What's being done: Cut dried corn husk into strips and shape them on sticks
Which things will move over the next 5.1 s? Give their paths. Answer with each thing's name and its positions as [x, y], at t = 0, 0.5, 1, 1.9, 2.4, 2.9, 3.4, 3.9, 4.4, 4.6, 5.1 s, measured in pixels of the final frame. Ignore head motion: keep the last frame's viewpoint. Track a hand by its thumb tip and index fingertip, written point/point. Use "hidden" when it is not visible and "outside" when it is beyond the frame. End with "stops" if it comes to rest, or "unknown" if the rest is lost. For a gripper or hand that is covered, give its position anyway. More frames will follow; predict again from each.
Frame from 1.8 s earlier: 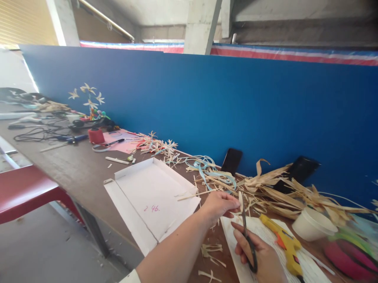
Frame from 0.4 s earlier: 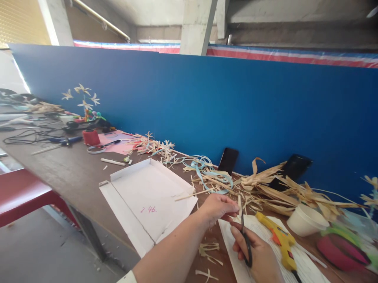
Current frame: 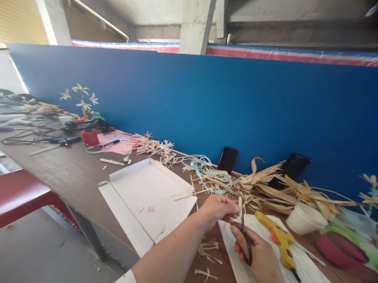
black-handled scissors: [244, 230] [247, 229] [244, 230] [251, 226] [254, 223] [247, 235] [246, 236] [256, 232] [254, 233] [253, 233] [249, 234]

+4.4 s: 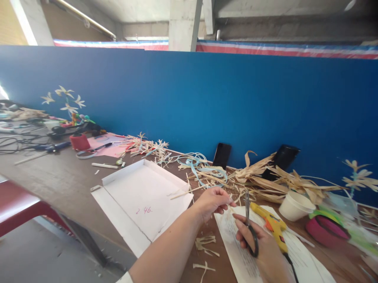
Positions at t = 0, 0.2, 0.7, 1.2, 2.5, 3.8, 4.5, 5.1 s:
black-handled scissors: [248, 223] [247, 223] [243, 224] [241, 223] [253, 217] [253, 216] [236, 222] [235, 221]
small pale corn husk strip piece: [232, 202] [235, 201] [234, 200] [234, 201] [232, 203] [237, 205] [227, 189] [227, 189]
left hand: [234, 201]/[227, 199] [236, 201]/[231, 199] [237, 200]/[231, 200] [237, 200]/[233, 199] [234, 200]/[230, 200] [240, 207]/[235, 207] [230, 191]/[226, 192] [231, 192]/[227, 194]
right hand: [237, 220]/[234, 216] [236, 221]/[232, 217] [234, 222]/[227, 217] [231, 221]/[226, 218] [239, 215]/[241, 205] [237, 213]/[241, 202] [228, 219]/[221, 215] [225, 220]/[221, 218]

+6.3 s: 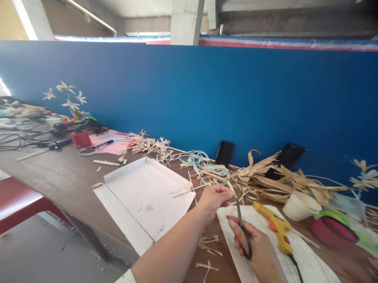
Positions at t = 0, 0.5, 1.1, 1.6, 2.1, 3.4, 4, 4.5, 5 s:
black-handled scissors: [241, 223] [248, 218] [257, 213] [246, 225] [246, 226] [246, 225] [246, 226] [246, 225] [250, 222]
small pale corn husk strip piece: [232, 189] [240, 197] [240, 200] [238, 198] [239, 199] [239, 199] [239, 200] [239, 200] [243, 206]
left hand: [236, 193]/[231, 194] [243, 202]/[238, 202] [243, 202]/[239, 203] [241, 199]/[237, 201] [243, 201]/[237, 203] [242, 200]/[237, 203] [242, 202]/[237, 204] [243, 202]/[237, 204] [244, 208]/[241, 207]

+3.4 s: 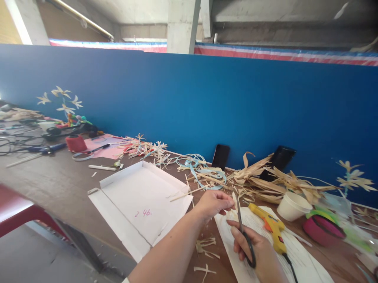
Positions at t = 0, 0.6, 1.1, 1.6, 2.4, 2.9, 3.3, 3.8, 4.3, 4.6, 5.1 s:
black-handled scissors: [242, 226] [242, 227] [242, 226] [245, 223] [250, 218] [251, 217] [251, 218] [249, 218] [269, 223] [268, 221] [258, 204]
small pale corn husk strip piece: [234, 200] [235, 201] [234, 201] [238, 207] [234, 208] [233, 207] [233, 207] [234, 208] [232, 209] [232, 208] [234, 203]
left hand: [237, 202]/[233, 205] [238, 203]/[233, 206] [238, 203]/[233, 205] [239, 209]/[236, 209] [239, 205]/[235, 206] [234, 201]/[232, 201] [235, 202]/[232, 202] [236, 203]/[232, 205] [231, 202]/[230, 203] [231, 203]/[228, 203] [231, 195]/[227, 197]

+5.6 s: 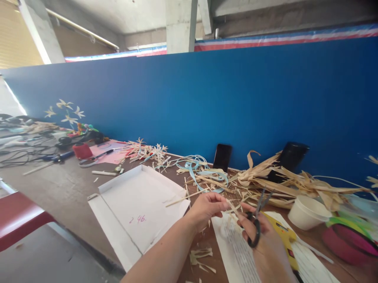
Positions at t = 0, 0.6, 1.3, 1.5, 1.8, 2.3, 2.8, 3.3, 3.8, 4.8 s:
black-handled scissors: [256, 218] [248, 217] [251, 218] [251, 218] [249, 217] [240, 221] [229, 222] stops
small pale corn husk strip piece: [233, 208] [241, 213] [231, 206] [231, 206] [230, 206] [224, 198] [218, 191] stops
left hand: [230, 206]/[226, 205] [237, 215]/[238, 213] [234, 209]/[229, 210] [231, 205]/[230, 210] [232, 208]/[229, 208] [227, 200]/[224, 203] [220, 191]/[218, 194] stops
right hand: [239, 213]/[242, 203] [240, 217]/[239, 214] [236, 215]/[238, 204] [235, 215]/[237, 204] [234, 216]/[237, 205] [229, 219]/[229, 211] [220, 221]/[216, 217] [219, 222]/[215, 220] stops

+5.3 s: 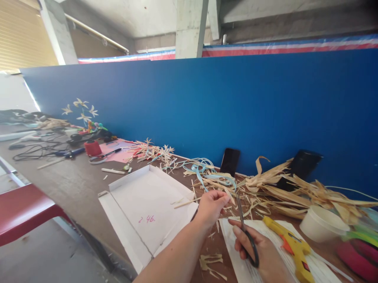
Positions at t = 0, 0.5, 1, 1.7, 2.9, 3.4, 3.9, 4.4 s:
small pale corn husk strip piece: [230, 197] [233, 202] [233, 204] [233, 205] [233, 205] [233, 204] [232, 205] [231, 209]
left hand: [232, 195]/[232, 201] [236, 200]/[233, 205] [235, 203]/[232, 206] [234, 203]/[232, 208] [235, 203]/[232, 208] [236, 203]/[231, 207] [237, 204]/[230, 205] [234, 206]/[226, 204]
right hand: [234, 225]/[228, 222] [235, 226]/[228, 222] [234, 226]/[226, 223] [232, 227]/[227, 227] [232, 228]/[227, 230] [235, 225]/[229, 223] stops

